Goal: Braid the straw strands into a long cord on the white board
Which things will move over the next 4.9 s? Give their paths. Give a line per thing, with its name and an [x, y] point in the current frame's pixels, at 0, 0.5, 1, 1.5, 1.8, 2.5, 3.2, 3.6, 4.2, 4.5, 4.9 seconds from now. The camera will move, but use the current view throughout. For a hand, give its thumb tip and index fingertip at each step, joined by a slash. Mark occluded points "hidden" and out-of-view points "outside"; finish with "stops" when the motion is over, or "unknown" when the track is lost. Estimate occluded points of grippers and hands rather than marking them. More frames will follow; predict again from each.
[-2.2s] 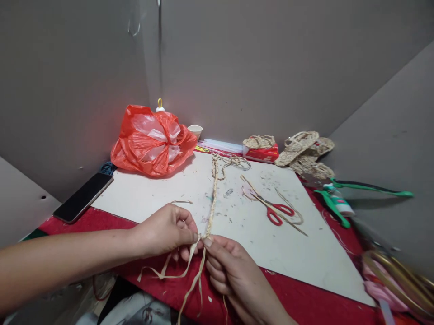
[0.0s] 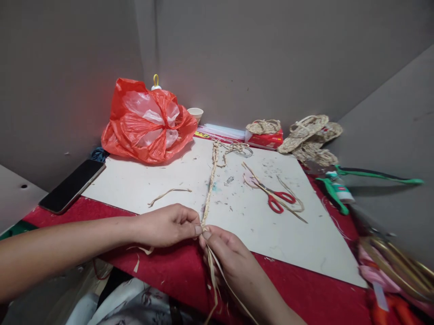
braided straw cord: [208, 199] [206, 198] [207, 198] [206, 198] [201, 200] [200, 203] [194, 199] [193, 197] [196, 200] [200, 206] [199, 208]
left hand: [207, 229]/[201, 245] [202, 230]/[196, 243] [202, 230]/[201, 245] [201, 230]/[190, 242] [198, 233]/[185, 244] [198, 235]/[184, 245] [197, 231]/[191, 243] [192, 238]/[190, 252] [181, 243]/[184, 256] [190, 254]/[196, 259] [183, 261]/[183, 259]
right hand: [201, 229]/[206, 249] [198, 229]/[200, 247] [200, 229]/[201, 246] [198, 237]/[193, 248] [200, 233]/[204, 250] [199, 244]/[199, 252] [210, 233]/[210, 228] [188, 228]/[195, 255] [183, 231]/[192, 255] [186, 238]/[201, 263] [186, 247]/[190, 255]

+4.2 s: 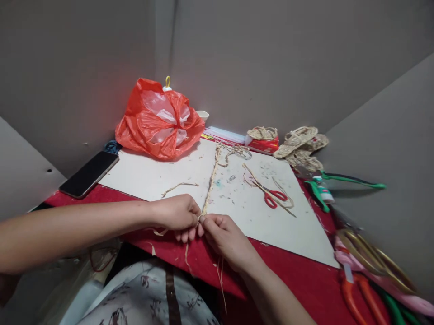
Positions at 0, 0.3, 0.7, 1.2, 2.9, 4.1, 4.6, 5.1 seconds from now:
left hand: [196, 225]/[199, 235] [203, 234]/[209, 238] [202, 236]/[199, 237] [203, 219]/[204, 232] unknown
right hand: [198, 215]/[205, 235] [202, 220]/[214, 241] [203, 226]/[205, 235] [204, 222]/[209, 233] unknown

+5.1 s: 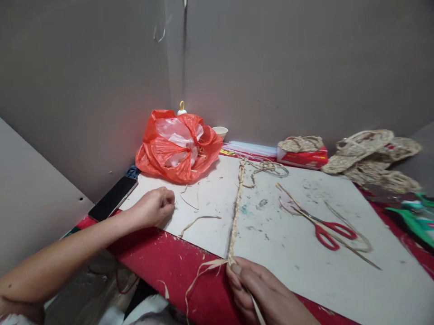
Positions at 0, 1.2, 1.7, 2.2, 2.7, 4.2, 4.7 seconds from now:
long straw strand: hidden [198, 278] [198, 268] [201, 283] [199, 263] [221, 275] [214, 227]
left hand: [172, 207]/[172, 209] [235, 271]/[222, 262] [237, 267]/[224, 259] [233, 263]/[226, 262] [232, 266]/[225, 261] [226, 255]/[227, 270] [223, 259]/[217, 265]

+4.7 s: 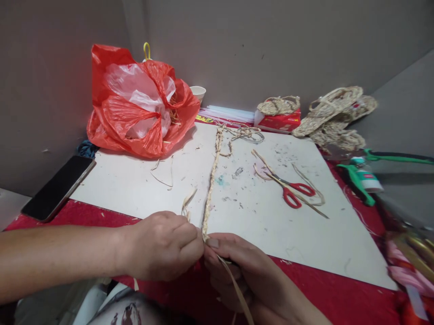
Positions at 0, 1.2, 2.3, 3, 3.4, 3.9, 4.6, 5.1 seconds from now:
braided straw cord: [210, 193] [203, 196] [201, 200] [193, 205] [195, 198] [198, 198] [195, 213] [213, 227]
long straw strand: [184, 209] [186, 275] hidden hidden hidden hidden hidden hidden
left hand: [194, 247]/[188, 251] [192, 245]/[187, 248] [195, 251]/[188, 257] [196, 254]/[185, 251] [193, 251]/[187, 251] [184, 246]/[187, 258] [176, 273]/[186, 269] outside/[144, 278]
right hand: [205, 239]/[219, 263] [198, 247]/[197, 262] [192, 258]/[189, 257] [208, 305]/[204, 304] [188, 240]/[193, 262] [188, 240]/[195, 268] [176, 262]/[193, 280] [207, 279]/[205, 282]

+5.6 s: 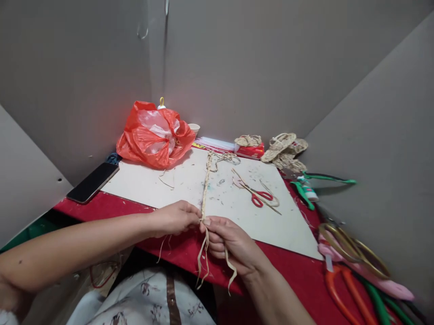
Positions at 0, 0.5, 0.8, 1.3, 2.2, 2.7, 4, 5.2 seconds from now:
left hand: [200, 224]/[202, 230] [204, 220]/[203, 232] [206, 223]/[200, 232] [208, 227]/[202, 238] [206, 222]/[200, 232] [193, 224]/[190, 234] [195, 223]/[186, 232] [177, 172]/[175, 175]
right hand: [203, 222]/[204, 232] [203, 223]/[201, 236] [206, 226]/[205, 240] [201, 227]/[198, 244] [215, 222]/[209, 217] [195, 220]/[204, 238] [200, 225]/[201, 237] unknown

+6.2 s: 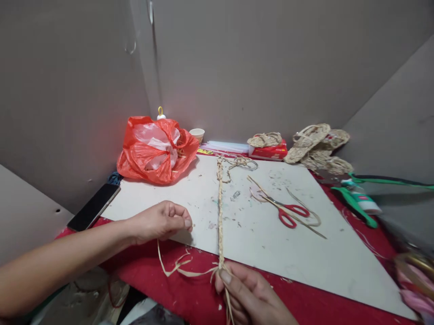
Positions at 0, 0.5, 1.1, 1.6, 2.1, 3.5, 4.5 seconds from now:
thin straw strand: [166, 272] [188, 316] [181, 320] outside [188, 318] [186, 315] [169, 301]
left hand: [198, 224]/[189, 230] [221, 270]/[213, 273] [222, 272]/[215, 270] [220, 268]/[212, 271] [224, 269]/[211, 279] [223, 275]/[211, 276] [210, 263]/[205, 272]
right hand: [219, 268]/[218, 291] [221, 268]/[222, 291] [219, 268]/[221, 293] [215, 266]/[218, 291] [214, 266]/[216, 291] [211, 299]/[205, 296] [209, 262]/[216, 287]

